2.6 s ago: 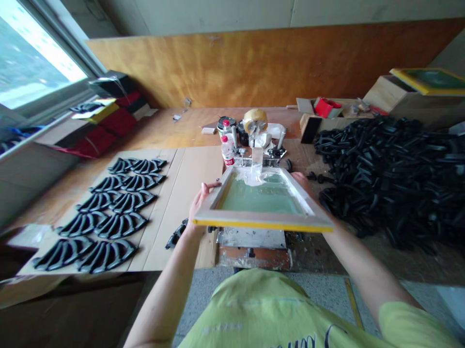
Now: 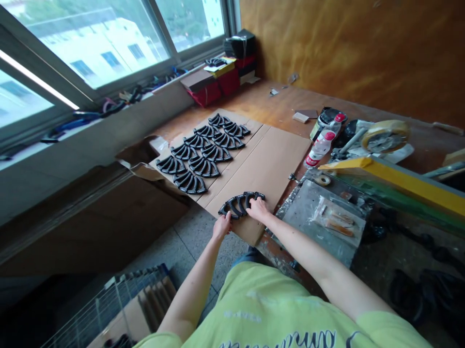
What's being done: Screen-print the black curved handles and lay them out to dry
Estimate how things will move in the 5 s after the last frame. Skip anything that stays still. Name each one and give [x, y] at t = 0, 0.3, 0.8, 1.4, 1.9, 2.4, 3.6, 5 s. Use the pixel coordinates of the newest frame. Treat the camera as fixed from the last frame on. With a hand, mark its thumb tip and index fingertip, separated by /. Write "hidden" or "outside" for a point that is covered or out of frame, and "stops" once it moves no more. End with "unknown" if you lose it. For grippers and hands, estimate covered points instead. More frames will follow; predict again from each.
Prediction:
yellow-edged printing screen frame: [407, 193] [407, 193] [407, 193] [407, 193] [407, 193] [407, 193] [407, 193] [348, 239]
bunch of black curved handles: [242, 203] [241, 203] [241, 198] [267, 142] [263, 127] stops
left hand: [232, 211]/[232, 221] [233, 216]/[230, 212] [244, 209]/[239, 207] [267, 150]/[263, 149] [263, 131]/[261, 126] [263, 139]/[262, 132] [257, 149]/[253, 146] [314, 194]/[312, 198]
right hand: [247, 209]/[251, 204] [255, 210]/[256, 206] [249, 209]/[250, 209] [269, 153]/[271, 154] [265, 134]/[267, 134] [264, 146]/[265, 141] [354, 243]/[345, 236] unknown

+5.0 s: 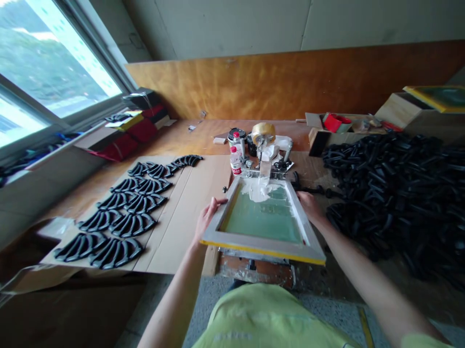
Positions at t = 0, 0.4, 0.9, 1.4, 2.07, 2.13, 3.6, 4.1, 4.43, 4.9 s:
yellow-edged printing screen frame: [262, 217] [259, 224] [259, 223] [260, 221] [266, 177] [266, 177] [266, 177] [266, 177] [268, 177] [259, 222]
small wooden squeegee: [265, 170] [263, 183] [257, 199] [262, 163] [262, 163] [262, 163] [262, 163] [262, 163] [262, 163] [258, 176]
black curved handle: hidden hidden hidden hidden [262, 201] [263, 202] hidden [202, 214] stops
black curved handle: hidden hidden hidden hidden hidden hidden [317, 206] [260, 204] [261, 205] hidden
left hand: [217, 199]/[227, 201] [229, 222]/[228, 215] [229, 223]/[230, 218] [221, 208]/[226, 205] [258, 221]/[262, 224] [260, 221]/[263, 224] unknown

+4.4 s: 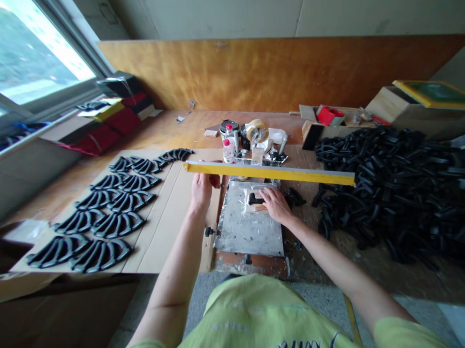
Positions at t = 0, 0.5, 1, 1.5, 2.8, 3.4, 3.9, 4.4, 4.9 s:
yellow-edged printing screen frame: [265, 172] [255, 218] [255, 218] [257, 221] [269, 172] [270, 169] [256, 219] stops
small wooden squeegee: [257, 156] [254, 171] [254, 196] [253, 167] [255, 155] [255, 155] [255, 155] [254, 198] [254, 199]
black curved handle: [256, 200] hidden hidden hidden [191, 218] stops
black curved handle: hidden hidden hidden hidden [307, 196] [253, 200] hidden hidden hidden
left hand: [205, 164]/[220, 168] [226, 214]/[223, 206] [226, 215]/[224, 210] [220, 206]/[222, 200] [198, 215]/[196, 225] [210, 164]/[219, 174] [221, 211]/[222, 206] [225, 217]/[225, 213] [225, 216]/[224, 212]
right hand: [268, 201]/[263, 193] [259, 178]/[256, 167] [260, 200]/[258, 202] [260, 172]/[256, 159] [299, 199]/[302, 199] [258, 203]/[252, 193] [286, 180]/[284, 174] [256, 197]/[255, 200] [254, 200]/[251, 198]

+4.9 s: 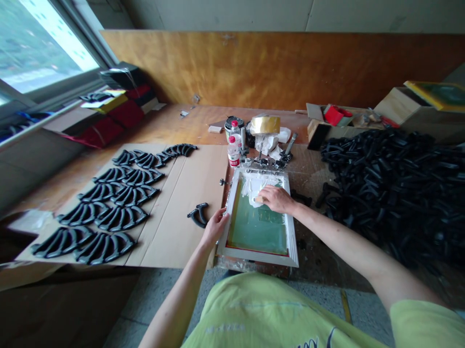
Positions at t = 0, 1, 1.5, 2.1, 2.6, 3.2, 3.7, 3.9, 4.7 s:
yellow-edged printing screen frame: [259, 217] [279, 171] [279, 171] [272, 185] [259, 216] [259, 217] [269, 190] [277, 164] [274, 167]
small wooden squeegee: [259, 198] [260, 154] [260, 154] [260, 154] [258, 180] [258, 201] [259, 159] stops
black curved handle: hidden [229, 219] [187, 223] stops
black curved handle: hidden hidden hidden [263, 199] hidden hidden hidden [263, 198] [182, 233]
left hand: [229, 213]/[228, 210] [227, 216]/[234, 225] [195, 222]/[196, 235] [213, 172]/[227, 172] [230, 216]/[224, 208] [229, 216]/[225, 209] [219, 179]/[225, 176] [217, 165]/[227, 166] [188, 233]/[194, 245]
right hand: [259, 199]/[256, 197] [265, 208]/[262, 206] unknown

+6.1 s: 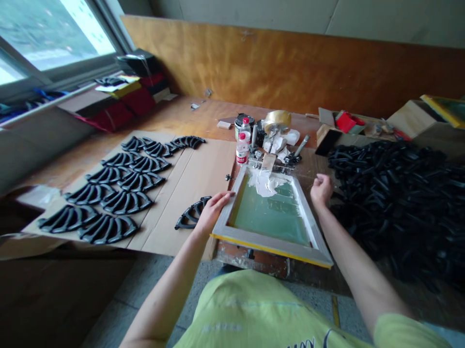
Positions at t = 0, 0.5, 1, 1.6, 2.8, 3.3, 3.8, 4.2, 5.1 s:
yellow-edged printing screen frame: [269, 213] [286, 185] [270, 205] [261, 215] [280, 191] [300, 164] stops
small wooden squeegee: [268, 162] [268, 162] [268, 162] [274, 176] [272, 154] stops
black curved handle: [318, 181] hidden hidden hidden hidden [251, 204] [178, 239] hidden hidden
bunch of black curved handles: hidden hidden hidden hidden hidden hidden hidden [190, 216] [191, 158]
left hand: [231, 196]/[235, 196] [232, 162]/[238, 164] [228, 182]/[234, 185] [233, 211]/[229, 203] [222, 169]/[233, 171] [243, 206]/[250, 211] [179, 233]/[190, 242] [184, 227]/[191, 234] [181, 163]/[182, 167]
right hand: [312, 175]/[309, 170] [255, 215]/[254, 198] [303, 190]/[299, 185] [272, 179]/[273, 178] [307, 168]/[306, 165] [258, 209]/[256, 208] [204, 211]/[202, 209] [197, 222]/[203, 214] [194, 166]/[201, 164]

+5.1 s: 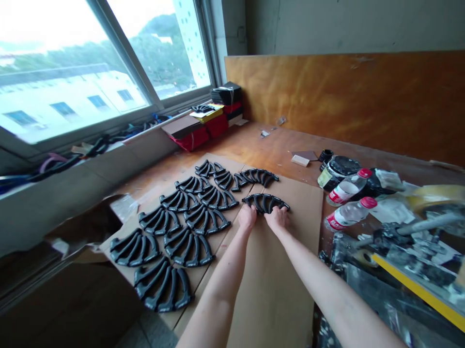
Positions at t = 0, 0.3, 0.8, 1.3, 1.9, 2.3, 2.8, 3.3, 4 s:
yellow-edged printing screen frame: [425, 285] [425, 285] [425, 285] [425, 285] [425, 285] outside outside outside outside
bunch of black curved handles: [265, 202] [253, 193] stops
left hand: [252, 206]/[251, 209] [247, 201]/[242, 203] [253, 215]/[252, 211] [263, 260]/[257, 251] [342, 323]/[325, 297] outside outside/[361, 342] outside/[355, 343] outside
right hand: [267, 214]/[273, 212] [255, 204]/[261, 201] [263, 238]/[262, 225] outside outside outside outside outside outside

